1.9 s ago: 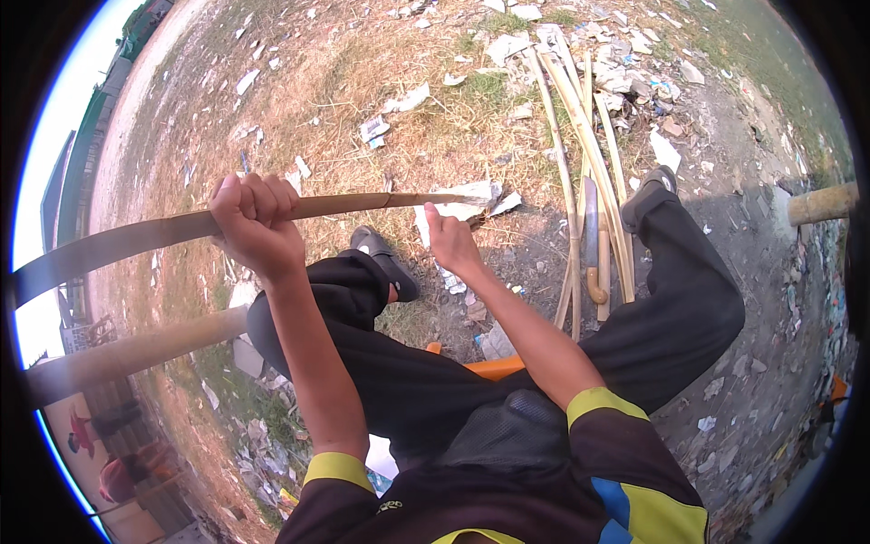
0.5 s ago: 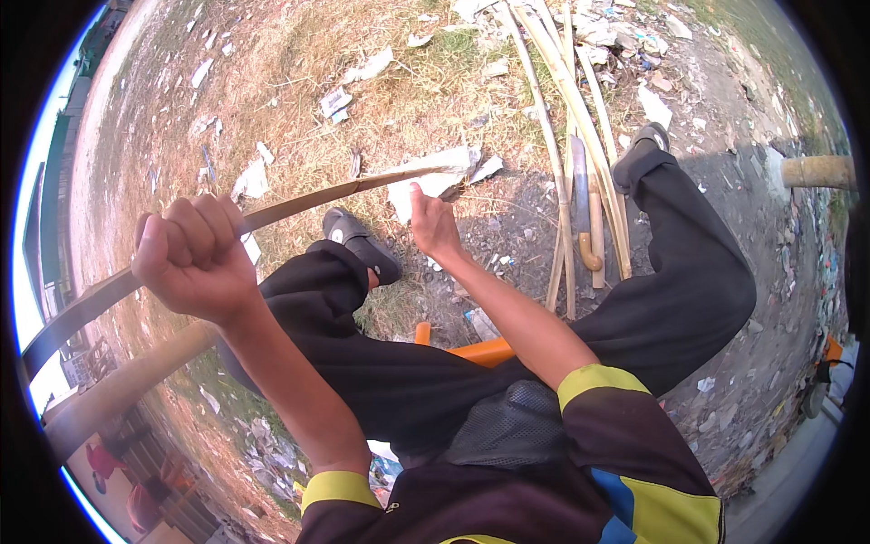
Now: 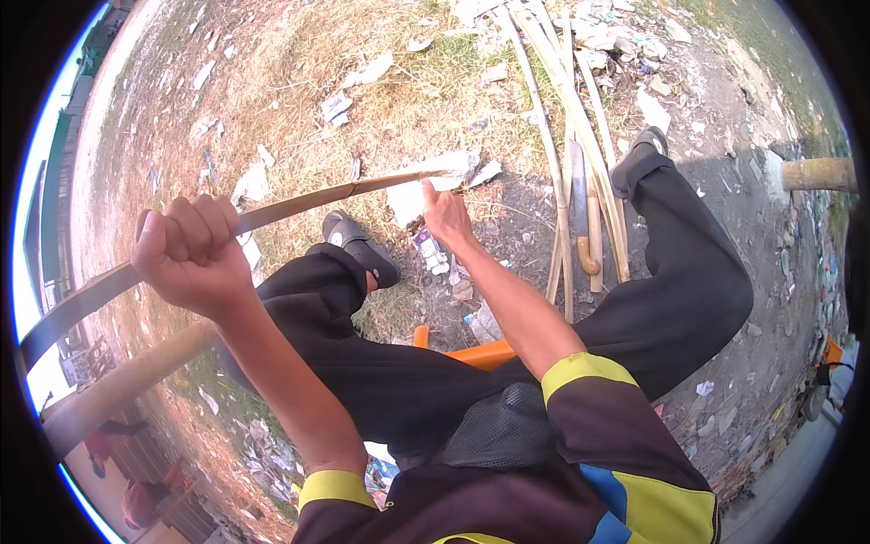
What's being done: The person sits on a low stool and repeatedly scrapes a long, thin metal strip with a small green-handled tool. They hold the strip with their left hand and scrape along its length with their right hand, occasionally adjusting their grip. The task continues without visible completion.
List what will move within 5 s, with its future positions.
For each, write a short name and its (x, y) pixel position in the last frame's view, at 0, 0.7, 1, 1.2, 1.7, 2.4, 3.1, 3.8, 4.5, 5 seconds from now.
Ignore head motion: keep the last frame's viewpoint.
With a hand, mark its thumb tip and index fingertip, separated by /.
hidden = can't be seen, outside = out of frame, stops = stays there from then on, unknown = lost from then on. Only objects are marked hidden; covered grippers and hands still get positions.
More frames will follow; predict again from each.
long thin brown strip: (256, 219) (252, 212) (247, 213) (238, 212) (247, 223) (271, 220) (256, 222) (270, 219) (261, 217) (259, 217)
small green-handled knife: (423, 178) (439, 177) (451, 186) (447, 175) (375, 190) (392, 186) (409, 190) (414, 184) (433, 176) (433, 175)
left hand: (153, 217)/(172, 259) (149, 201)/(168, 249) (146, 207)/(167, 252) (135, 205)/(164, 249) (127, 232)/(179, 254) (145, 213)/(193, 252) (146, 217)/(184, 255) (160, 213)/(197, 251) (153, 219)/(191, 257) unknown
right hand: (425, 180)/(436, 212) (441, 179)/(448, 206) (454, 192)/(461, 212) (445, 181)/(455, 197) (384, 201)/(396, 213) (403, 197)/(414, 203) (414, 195)/(424, 207) (417, 187)/(428, 195) (432, 187)/(441, 194) (431, 178)/(441, 180)

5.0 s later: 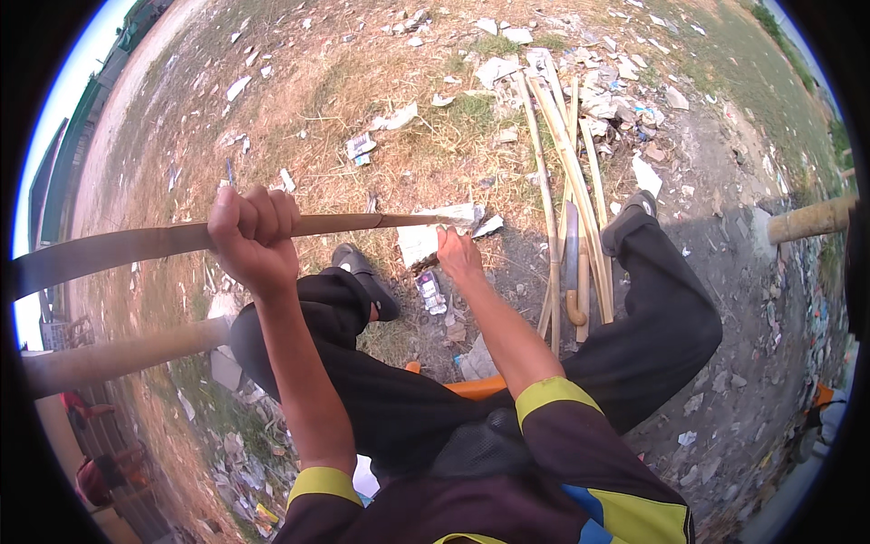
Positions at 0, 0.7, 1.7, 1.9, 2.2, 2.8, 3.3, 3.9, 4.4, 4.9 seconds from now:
long thin brown strip: (311, 226) (309, 225) (316, 230) (313, 229) (312, 229) (314, 233) (324, 231) stops
small green-handled knife: (440, 226) (452, 243) (407, 226) (410, 226) (409, 226) (412, 232) (413, 234) (425, 233) (436, 230) (438, 230)
right hand: (438, 228)/(447, 231) (454, 245)/(461, 257) (410, 238)/(422, 246) (410, 235)/(422, 245) (408, 238)/(421, 246) (410, 238)/(421, 250) (418, 243)/(428, 251) (426, 239)/(433, 246) (436, 237)/(442, 245) (439, 235)/(444, 243)

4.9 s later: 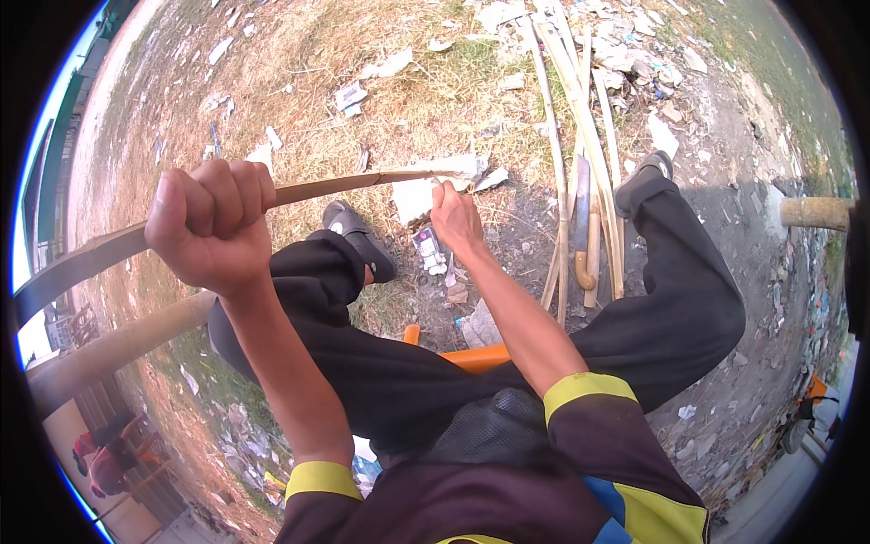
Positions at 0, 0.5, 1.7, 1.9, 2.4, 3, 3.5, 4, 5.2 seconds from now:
long thin brown strip: (288, 194) (294, 190) (161, 244) (161, 238) (156, 230) (153, 225) (161, 223) (155, 225) (282, 200)
small green-handled knife: (436, 180) (449, 184) (390, 175) (383, 175) (404, 174) (418, 174) (405, 175) (430, 179) (418, 178)
right hand: (437, 186)/(443, 194) (447, 189)/(452, 198) (397, 182)/(405, 210) (394, 180)/(406, 206) (409, 182)/(420, 205) (419, 176)/(429, 200) (412, 181)/(417, 190) (430, 187)/(443, 207) (425, 188)/(427, 198)

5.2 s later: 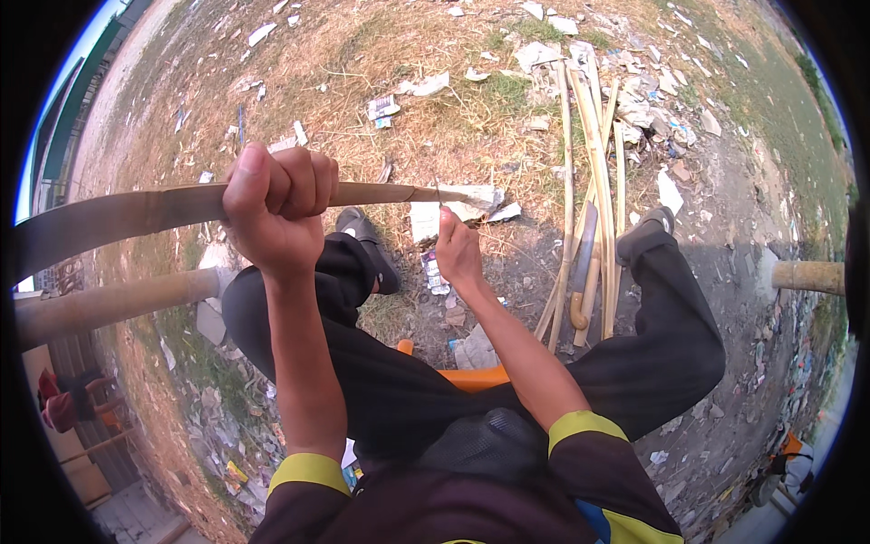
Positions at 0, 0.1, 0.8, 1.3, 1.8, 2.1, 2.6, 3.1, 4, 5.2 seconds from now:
long thin brown strip: (345, 194) (336, 194) (345, 198) (234, 214) (223, 203) (222, 209) (313, 206) (310, 200) (322, 204) (325, 202)
small green-handled knife: (440, 200) (447, 202) (458, 204) (457, 206) (433, 201) (433, 211) (450, 211) (456, 211) (430, 209) (432, 204)
left hand: (242, 150)/(263, 207) (237, 155)/(257, 209) (260, 176)/(259, 227) (254, 157)/(275, 215) (259, 148)/(263, 204) (250, 159)/(251, 210) (240, 162)/(242, 213) (233, 158)/(234, 208) (239, 156)/(245, 209) (244, 148)/(254, 196)
right hand: (447, 211)/(444, 220) (450, 208)/(449, 220) (461, 208)/(459, 225) (462, 212)/(461, 226) (442, 212)/(440, 228) (441, 217)/(439, 236) (450, 216)/(452, 237) (456, 218)/(457, 236) (438, 216)/(433, 241) (434, 210)/(435, 241)

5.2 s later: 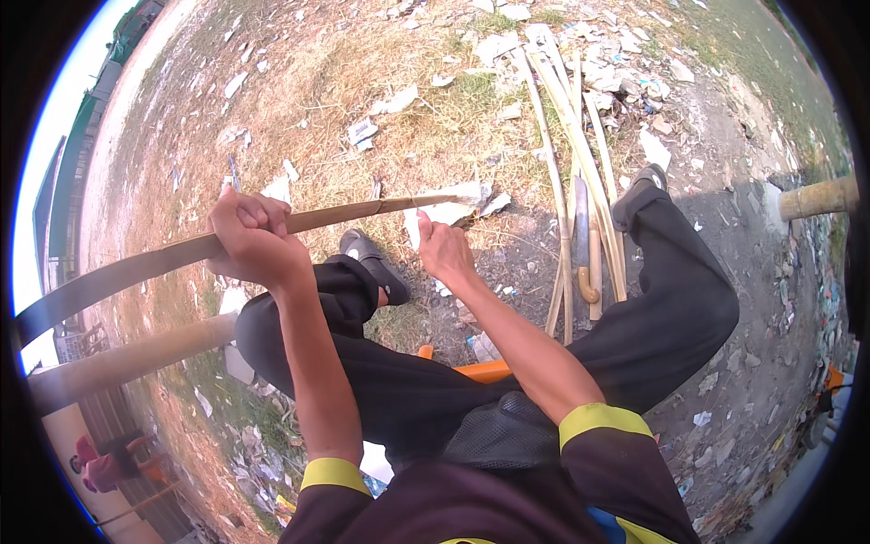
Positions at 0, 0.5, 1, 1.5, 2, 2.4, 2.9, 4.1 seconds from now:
long thin brown strip: (302, 222) (303, 219) (291, 215) (292, 217) (290, 216) (285, 218) (213, 234) (215, 159)
small green-handled knife: (416, 208) (407, 214) (429, 201) (421, 206) (478, 211) (432, 190) (402, 205) (424, 186)
left hand: (226, 191)/(241, 228) (230, 191)/(250, 229) (215, 187)/(235, 214) (218, 191)/(237, 219) (215, 188)/(239, 217) (209, 179)/(235, 206) (234, 183)/(249, 220) (254, 148)/(267, 176)
right hand: (417, 214)/(427, 243) (420, 217)/(423, 241) (431, 205)/(436, 233) (428, 209)/(430, 229) (475, 216)/(487, 234) (434, 193)/(440, 213) (411, 216)/(420, 239) (424, 196)/(440, 216)

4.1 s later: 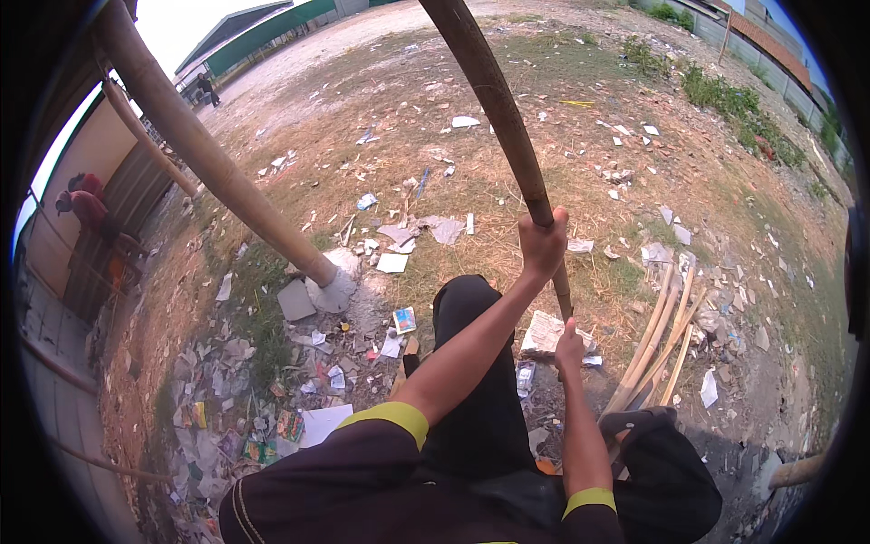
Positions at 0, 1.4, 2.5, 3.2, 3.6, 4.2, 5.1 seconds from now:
long thin brown strip: (533, 190) (572, 273) (563, 269) (566, 272) (568, 268) stops
left hand: (557, 211)/(554, 231) (553, 222)/(552, 248) (547, 219)/(539, 245) (550, 217)/(548, 246) (550, 212)/(548, 240) (544, 209)/(542, 234) (545, 215)/(538, 238)

